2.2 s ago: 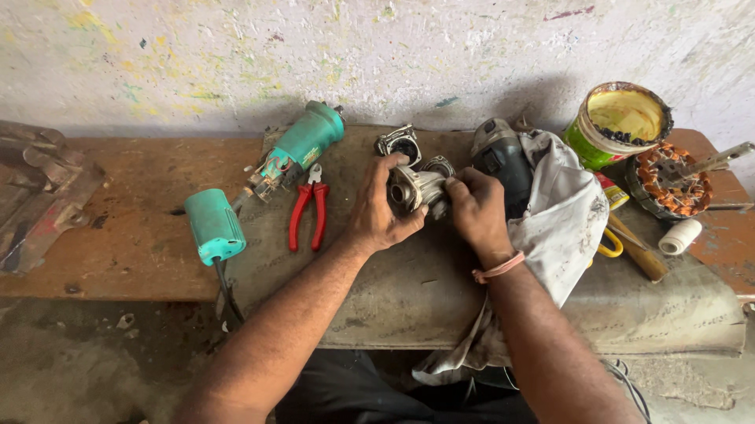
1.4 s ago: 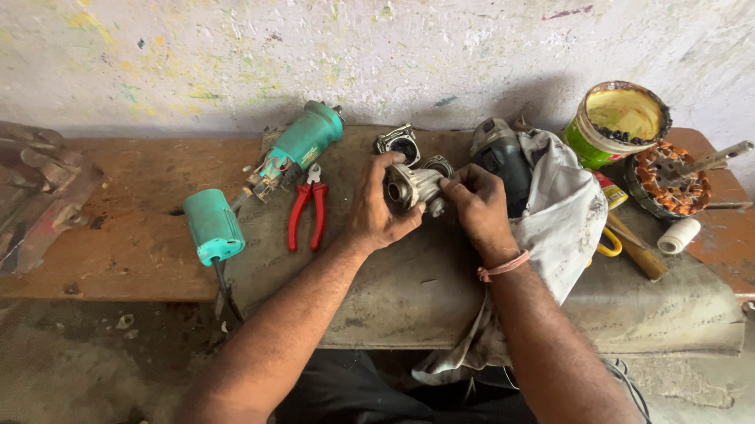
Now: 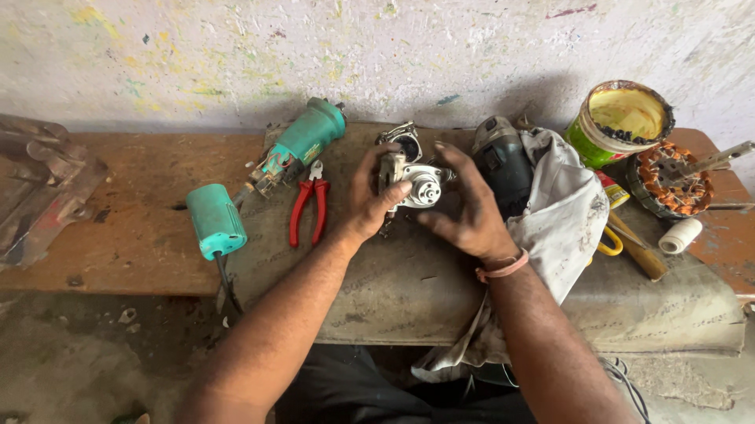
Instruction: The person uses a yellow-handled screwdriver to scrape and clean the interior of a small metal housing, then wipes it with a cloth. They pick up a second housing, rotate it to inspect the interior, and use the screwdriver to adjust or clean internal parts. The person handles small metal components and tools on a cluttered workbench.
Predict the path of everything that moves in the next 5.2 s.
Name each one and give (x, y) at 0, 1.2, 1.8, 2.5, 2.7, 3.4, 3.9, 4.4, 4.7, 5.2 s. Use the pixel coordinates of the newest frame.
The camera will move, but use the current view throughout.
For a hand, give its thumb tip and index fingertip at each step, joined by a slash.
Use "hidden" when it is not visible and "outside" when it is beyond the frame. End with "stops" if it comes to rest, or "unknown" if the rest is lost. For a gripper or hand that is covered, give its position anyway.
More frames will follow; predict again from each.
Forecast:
silver metal gear housing with spindle: (413, 185) (442, 179) (445, 177) (446, 179) (444, 179) (447, 179) (449, 179) (453, 179) stops
left hand: (405, 188)/(399, 148) (388, 235)/(375, 228) (384, 230)/(375, 215) (392, 217)/(388, 204) (390, 213)/(390, 200) (404, 205)/(401, 198) (418, 204)/(420, 194) (429, 202)/(428, 188) (431, 199)/(432, 185) (437, 200)/(435, 185)
right hand: (425, 217)/(442, 154) (426, 202)/(456, 156) (427, 202)/(461, 155) (428, 202)/(460, 156) (426, 202)/(459, 156) (426, 198)/(463, 154) stops

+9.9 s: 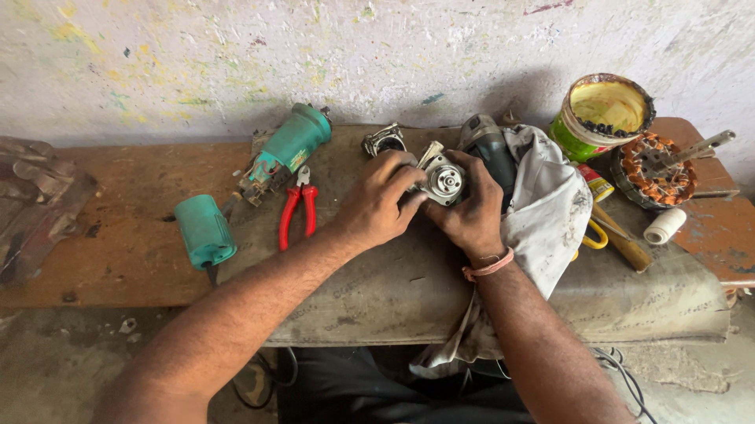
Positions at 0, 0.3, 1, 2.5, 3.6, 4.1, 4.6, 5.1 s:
silver metal gear housing with spindle: (441, 178) (440, 178) (441, 177) (438, 180) (438, 178) (412, 192) (357, 170) (361, 177)
left hand: (424, 198)/(421, 178) (420, 194)/(419, 181) (419, 193)/(420, 177) (414, 192)/(418, 180) (419, 196)/(416, 182) (396, 232)/(410, 145) (362, 200)/(331, 148) (365, 206)/(337, 153)
right hand: (421, 195)/(448, 152) (421, 195)/(447, 152) (423, 194)/(447, 151) (422, 197)/(446, 154) (421, 197)/(445, 153) (410, 220)/(420, 167) (397, 220)/(395, 210) (387, 227)/(372, 211)

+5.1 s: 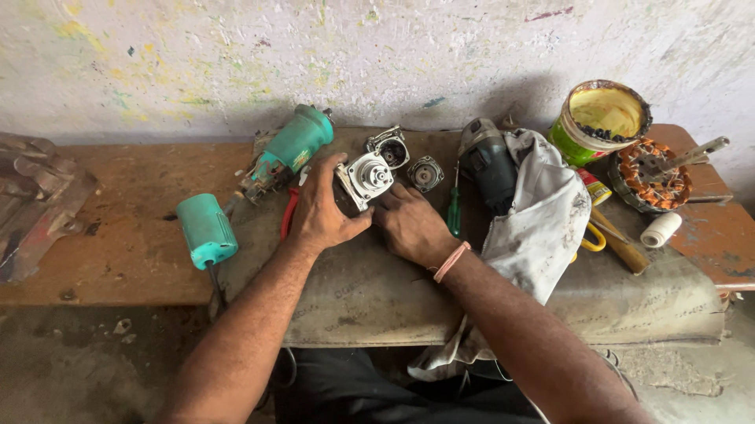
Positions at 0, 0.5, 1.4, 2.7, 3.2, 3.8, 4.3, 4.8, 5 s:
silver metal gear housing with spindle: (366, 179) (385, 194) stops
left hand: (369, 207)/(343, 155) (380, 224)/(365, 166) stops
right hand: (390, 228)/(375, 212) (422, 193)/(418, 183) (410, 205)/(420, 184) (409, 206)/(416, 201) (410, 208)/(416, 201) stops

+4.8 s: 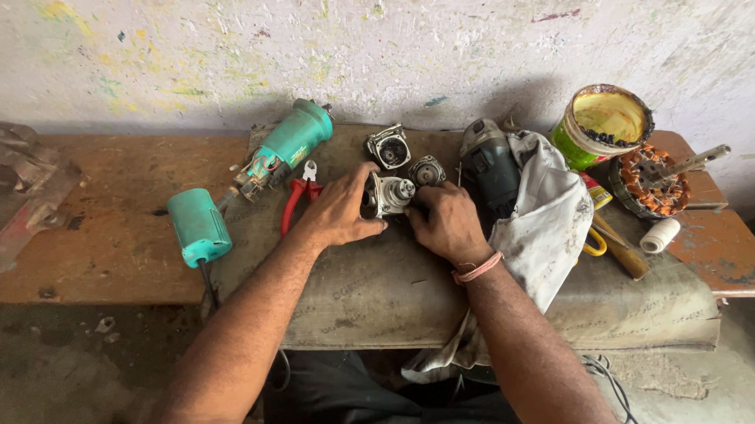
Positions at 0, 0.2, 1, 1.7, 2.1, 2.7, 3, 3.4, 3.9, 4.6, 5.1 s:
silver metal gear housing with spindle: (390, 194) (391, 195) (390, 197) (389, 197) (389, 197) (387, 195) (386, 193) (356, 164) (359, 165) (376, 184) (375, 184)
left hand: (382, 225)/(373, 164) (381, 226)/(372, 166) (382, 227)/(374, 169) (382, 227)/(372, 167) (382, 225)/(372, 167) (383, 226)/(373, 167) (383, 224)/(372, 164) (365, 195)/(332, 147) (369, 196)/(337, 148) (371, 212)/(364, 152) (378, 206)/(364, 153)
right hand: (411, 212)/(416, 205) (411, 211)/(414, 206) (413, 212)/(415, 205) (413, 214)/(415, 204) (414, 213)/(415, 205) (410, 207)/(417, 205) (415, 205)/(417, 201) (408, 227)/(399, 219) (396, 232)/(372, 214) (390, 243)/(384, 235) (384, 243)/(385, 227)

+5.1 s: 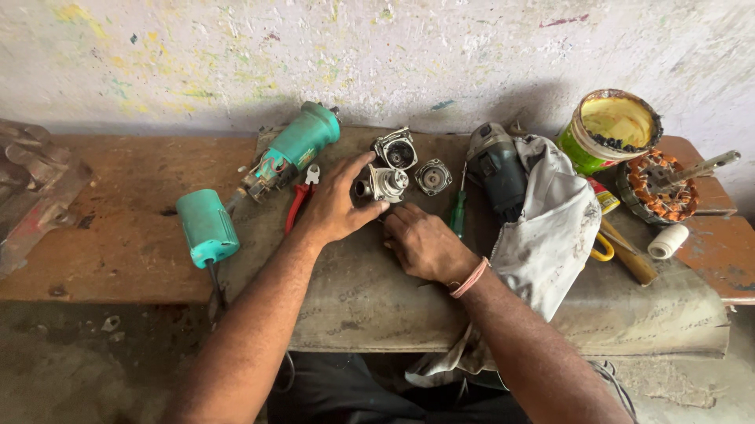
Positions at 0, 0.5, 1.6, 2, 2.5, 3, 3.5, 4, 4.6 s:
silver metal gear housing with spindle: (382, 184) (371, 165) (371, 165) (371, 165) (371, 165) (371, 165) (371, 165) (371, 165) (382, 175)
small dark screw: hidden (404, 202) (412, 194) (415, 191) (413, 191) (415, 193) (416, 194) (417, 191) hidden
left hand: (384, 206)/(371, 153) (400, 224)/(399, 207) (412, 185)/(404, 186) (409, 193)/(406, 189) (406, 190)/(407, 187) (409, 194)/(410, 189) (409, 196)/(410, 193) (406, 197)/(414, 184) (385, 182)/(365, 141)
right hand: (389, 243)/(390, 227) (409, 203)/(411, 202) (431, 188)/(435, 183) (420, 194)/(428, 191) (413, 203)/(422, 197) (415, 204)/(423, 197) (413, 206)/(419, 189) (417, 192)/(429, 185) (428, 185)/(435, 183)

